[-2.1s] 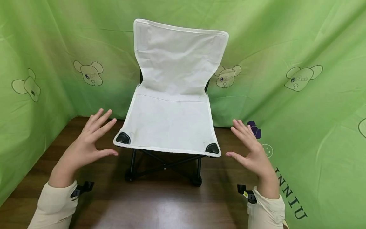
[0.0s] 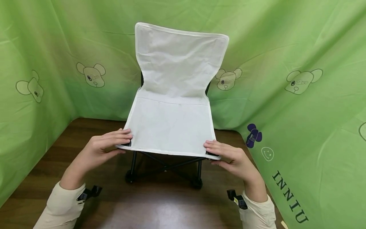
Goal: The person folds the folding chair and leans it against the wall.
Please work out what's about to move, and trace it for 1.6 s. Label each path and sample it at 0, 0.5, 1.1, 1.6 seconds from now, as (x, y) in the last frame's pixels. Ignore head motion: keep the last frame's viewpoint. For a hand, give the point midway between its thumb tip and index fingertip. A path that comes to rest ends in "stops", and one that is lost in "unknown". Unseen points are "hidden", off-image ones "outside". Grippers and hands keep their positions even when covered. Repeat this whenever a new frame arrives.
left hand: (136, 147) (135, 145) (138, 143) (139, 140)

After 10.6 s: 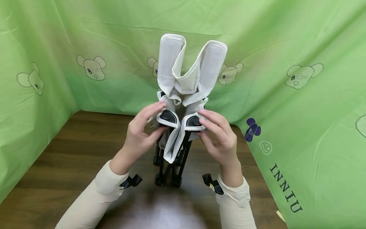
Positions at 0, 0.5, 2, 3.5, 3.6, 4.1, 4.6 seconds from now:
left hand: (175, 116) (163, 121) (169, 158) (173, 160) (173, 160) stops
right hand: (209, 126) (222, 124) (206, 148) (192, 162) (192, 161) (193, 160) (193, 158)

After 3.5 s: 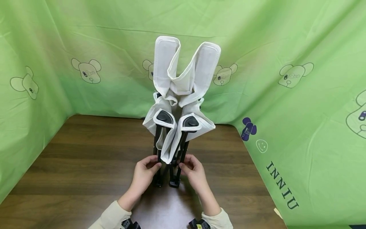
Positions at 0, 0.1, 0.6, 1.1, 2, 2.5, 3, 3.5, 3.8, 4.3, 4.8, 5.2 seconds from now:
white folding chair with black legs: (177, 113) (177, 113) (179, 112) (179, 111) (178, 109) (176, 107) (175, 104) (174, 101) (173, 101) (173, 100) (173, 98) (172, 97)
left hand: (170, 161) (171, 161) (172, 159) (172, 158) (173, 157) (172, 154) (171, 153) (171, 149) (171, 149) (171, 148) (171, 145) (171, 145)
right hand: (189, 162) (189, 162) (190, 160) (191, 159) (189, 157) (188, 155) (187, 152) (186, 149) (186, 148) (186, 148) (186, 144) (186, 143)

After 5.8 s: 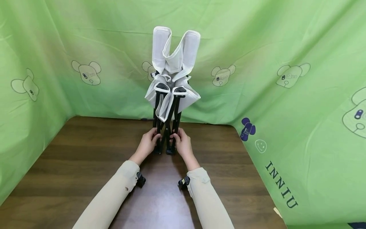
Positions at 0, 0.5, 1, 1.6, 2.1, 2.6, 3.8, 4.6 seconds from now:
left hand: (170, 134) (171, 133) (170, 132) (171, 130) (171, 129) (171, 129) (169, 126) (169, 126)

